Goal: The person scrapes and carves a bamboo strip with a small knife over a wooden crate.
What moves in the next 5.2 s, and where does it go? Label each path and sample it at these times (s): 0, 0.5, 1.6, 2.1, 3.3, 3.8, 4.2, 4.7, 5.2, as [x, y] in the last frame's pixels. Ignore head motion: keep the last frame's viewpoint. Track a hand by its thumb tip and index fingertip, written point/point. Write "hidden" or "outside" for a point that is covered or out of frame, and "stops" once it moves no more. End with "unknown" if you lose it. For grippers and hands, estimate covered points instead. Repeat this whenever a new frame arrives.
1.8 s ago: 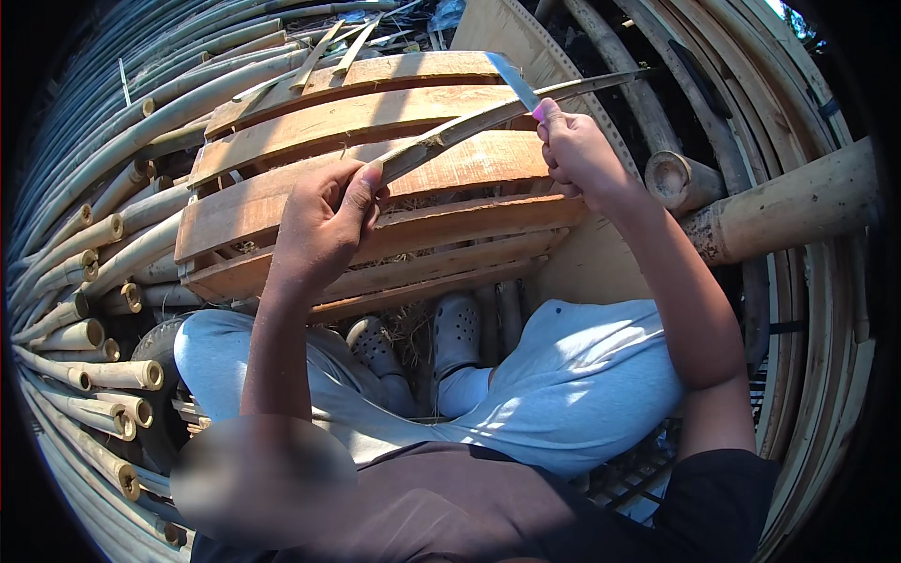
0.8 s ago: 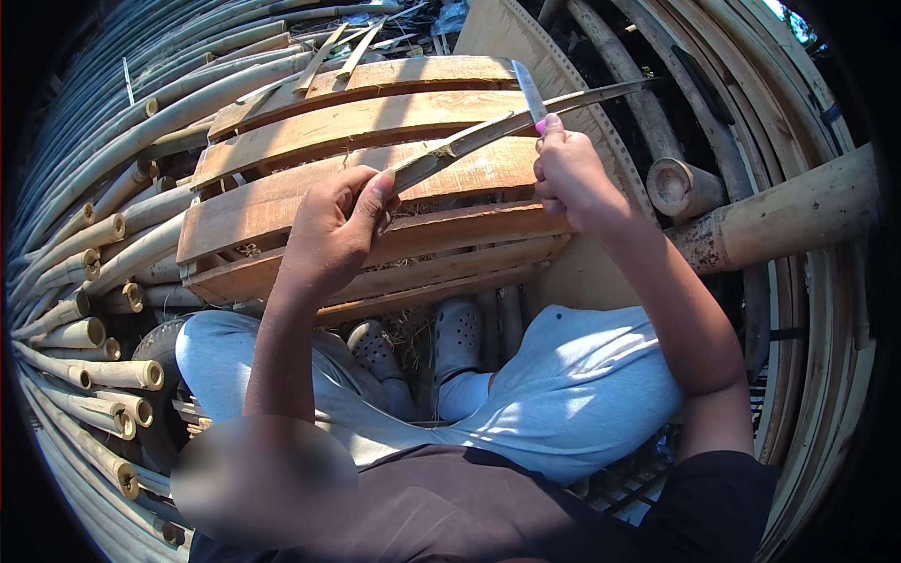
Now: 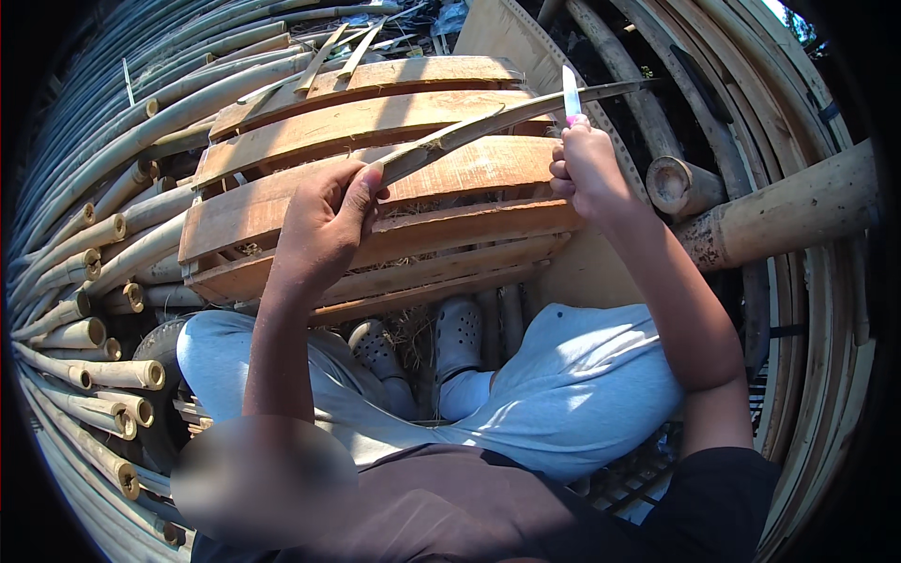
long bamboo strip: [507, 117] [497, 117] [526, 129] [524, 130] [546, 148] [522, 138] [509, 149] [510, 132] [479, 106]
small knife with pink handle: [573, 110] [523, 104] [495, 136] [491, 135] [492, 151] [561, 122] [547, 119] [520, 108] [510, 94]
left hand: [381, 172]/[385, 205] [370, 168]/[378, 198] [388, 184]/[390, 221] [397, 189]/[396, 223] [416, 197]/[415, 227] [389, 186]/[393, 209] [385, 209]/[384, 195] [429, 230]/[425, 223] [399, 191]/[400, 161]
right hand: [546, 119]/[540, 144] [543, 112]/[533, 141] [512, 138]/[506, 172] [513, 148]/[504, 180] [499, 157]/[493, 200] [564, 134]/[544, 171] [523, 127]/[539, 159] [516, 116]/[519, 152] [525, 102]/[516, 128]

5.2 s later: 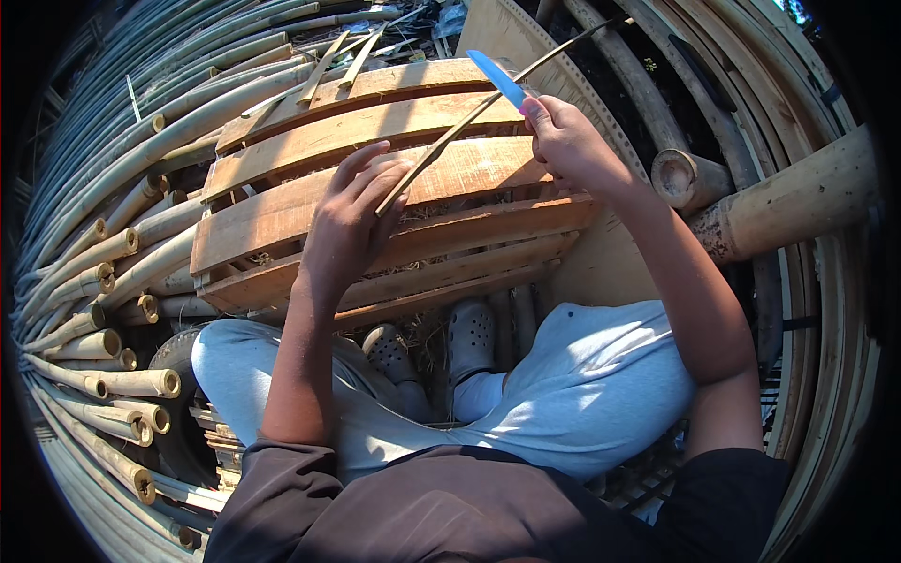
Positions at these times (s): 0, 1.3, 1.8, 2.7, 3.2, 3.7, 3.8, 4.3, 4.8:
long bamboo strip: [481, 107] [509, 126] [502, 126] [504, 134] [500, 137] [498, 128] [492, 128] stops
small knife with pink handle: [514, 93] [439, 173] [458, 145] [457, 158] [487, 130] [528, 96] [467, 139] [484, 113] [524, 92]
left hand: [406, 196]/[405, 166] [425, 203]/[426, 186] [423, 203]/[423, 186] [421, 218]/[427, 189] [430, 214]/[431, 194] [419, 207]/[423, 204] [417, 205]/[420, 204] [404, 194]/[421, 197] [404, 193]/[419, 196]
right hand: [530, 101]/[522, 127] [462, 164]/[476, 192] [481, 142]/[492, 174] [476, 153]/[491, 179] [492, 147]/[500, 175] [516, 120]/[520, 148] [487, 144]/[494, 172] [490, 129]/[499, 164] [507, 114]/[510, 148]

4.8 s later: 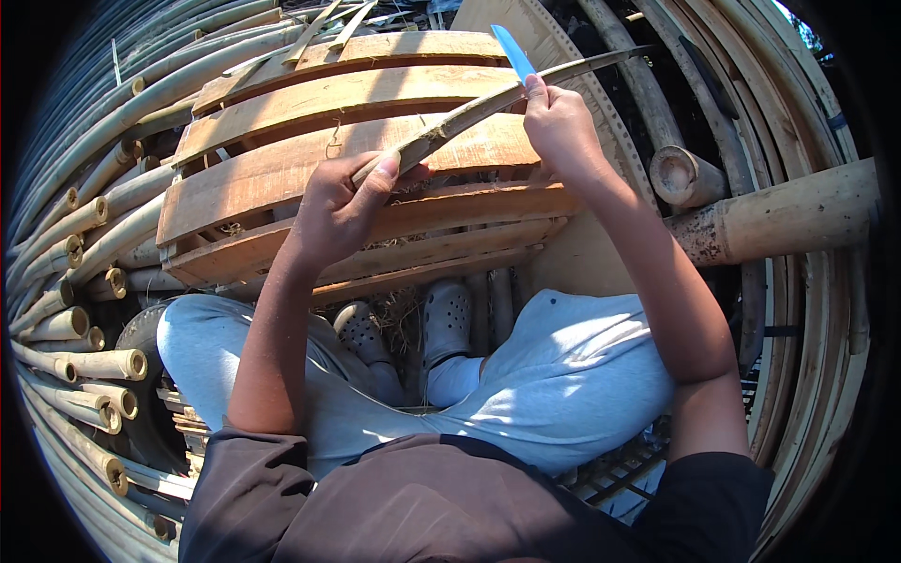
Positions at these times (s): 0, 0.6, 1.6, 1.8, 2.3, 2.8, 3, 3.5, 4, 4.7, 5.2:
long bamboo strip: [487, 103] [492, 107] [517, 99] [519, 97] [519, 87] [550, 88] [558, 89] [561, 84] [567, 82] [536, 79] [502, 89]
small knife with pink handle: [525, 70] [513, 81] [495, 101] [462, 120] [469, 97] [521, 53] [523, 67] [523, 96] [555, 76] [516, 68] [434, 109]
left hand: [391, 165]/[405, 170] [396, 170]/[412, 172] [403, 171]/[415, 173] [405, 165]/[414, 169] [395, 140]/[407, 151] [457, 147]/[444, 170] [466, 156]/[460, 161] [480, 142]/[469, 164] [476, 135]/[463, 153] [449, 127]/[434, 155] [386, 166]/[380, 183]
right hand: [505, 91]/[504, 127] [500, 98]/[500, 139] [511, 111]/[506, 137] [491, 123]/[487, 147] [490, 113]/[492, 136] [537, 69]/[516, 89] [537, 81]/[526, 98] [540, 103]/[540, 129] [544, 89]/[537, 121] [522, 81]/[521, 122] [459, 108]/[470, 154]

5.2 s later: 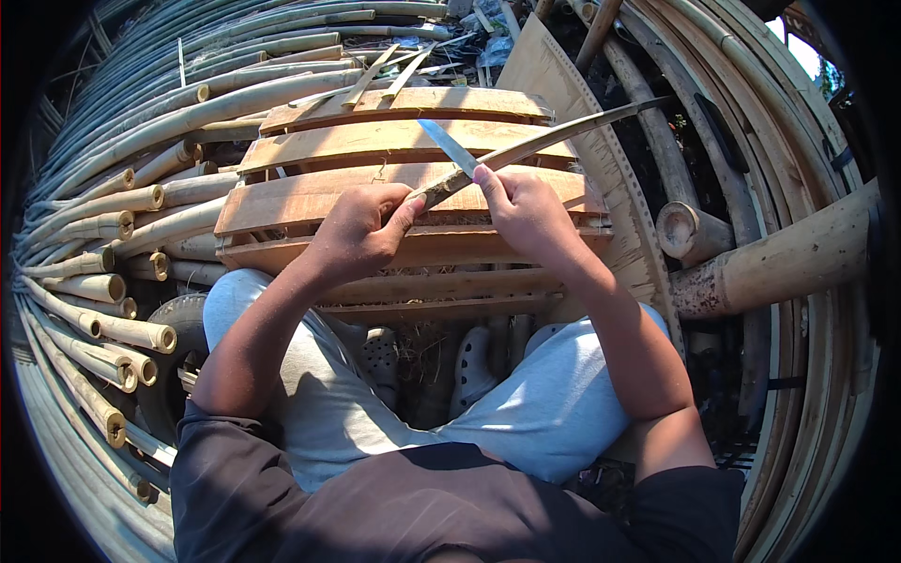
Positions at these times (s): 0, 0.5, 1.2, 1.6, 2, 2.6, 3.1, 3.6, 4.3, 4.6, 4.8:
long bamboo strip: [524, 148] [509, 154] [501, 147] [489, 147] [488, 151] [496, 152] [494, 147] [487, 148] [500, 149] [505, 164] [508, 163]
small knife with pink handle: [467, 162] [430, 187] [528, 130] [516, 137] [499, 146] [461, 169] [529, 132] [508, 137] [456, 151] [406, 190] [407, 190]
left hand: [422, 206]/[417, 220] [419, 203]/[412, 214] [404, 185]/[411, 214] [383, 188]/[388, 220] [386, 192]/[389, 218] [391, 192]/[391, 214] [390, 183]/[395, 212] [393, 184]/[395, 212] [411, 210]/[406, 200] [423, 237]/[421, 227] [427, 240]/[428, 228]
right hand: [488, 162]/[496, 203] [450, 183]/[466, 217] [519, 149]/[526, 180] [530, 136]/[530, 179] [521, 148]/[519, 190] [478, 170]/[489, 208] [514, 155]/[513, 183] [516, 148]/[509, 176] [436, 171]/[444, 194] [382, 240]/[393, 234] [389, 232]/[396, 229]

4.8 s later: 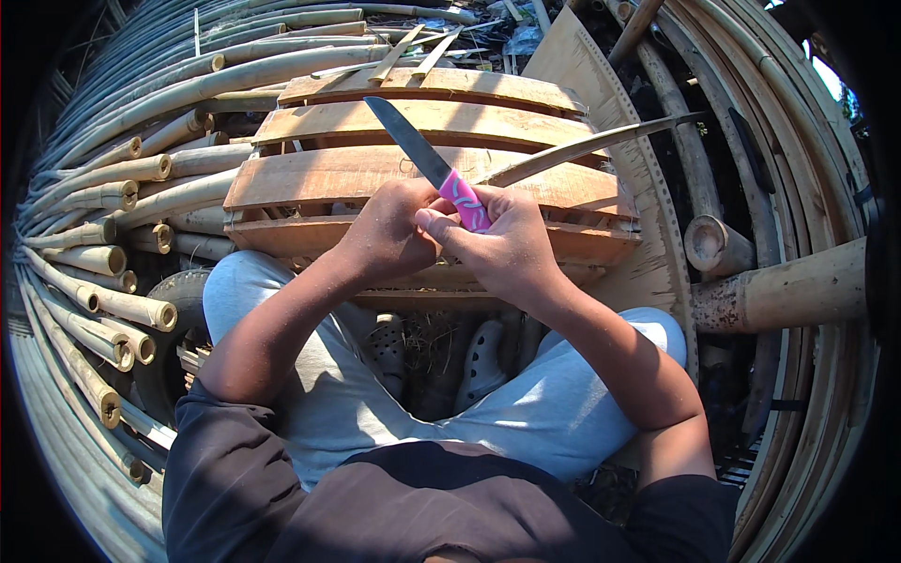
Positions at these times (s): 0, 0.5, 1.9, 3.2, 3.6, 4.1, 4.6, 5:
long bamboo strip: [549, 158] [545, 161] [556, 135] [549, 127] [543, 126] [538, 122] [540, 133] [542, 137]
small knife with pink handle: [443, 176] [563, 95] [595, 114] [551, 140] [546, 136] [577, 154] [554, 129] [544, 136]
left hand: [458, 231]/[459, 217] [460, 226]/[453, 214] [442, 172]/[422, 178] [458, 166]/[457, 171] [475, 176]/[470, 182] [452, 174]/[454, 165] [440, 191]/[452, 169] [440, 195]/[453, 173]
right hand: [423, 220]/[428, 217] [542, 124]/[539, 132] [589, 120]/[584, 150] [562, 151]/[564, 189] [554, 140]/[560, 173] [583, 169]/[582, 184] [536, 130]/[545, 154] [552, 139]/[557, 168]

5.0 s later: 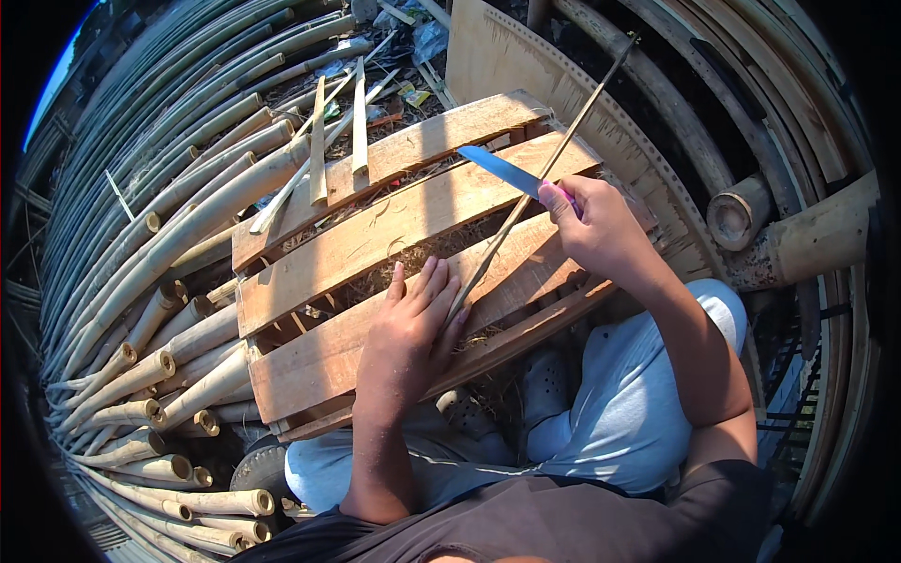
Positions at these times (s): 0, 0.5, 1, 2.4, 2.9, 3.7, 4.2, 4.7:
small knife with pink handle: [532, 186] [477, 263] [481, 228] [539, 170] [526, 179] [488, 231] [482, 236] [509, 212]
left hand: [459, 309]/[458, 278] [454, 306]/[459, 281] [442, 308]/[452, 302] [450, 305]/[456, 289] [438, 297]/[451, 316] [438, 304]/[450, 279] [443, 301]/[446, 272] [445, 301]/[444, 255]
right hand: [545, 190]/[559, 212] [503, 252]/[514, 266] [504, 231]/[519, 253] [528, 204]/[542, 228] [537, 186]/[551, 213] [511, 222]/[528, 253] [498, 241]/[518, 270] [524, 218]/[541, 246]

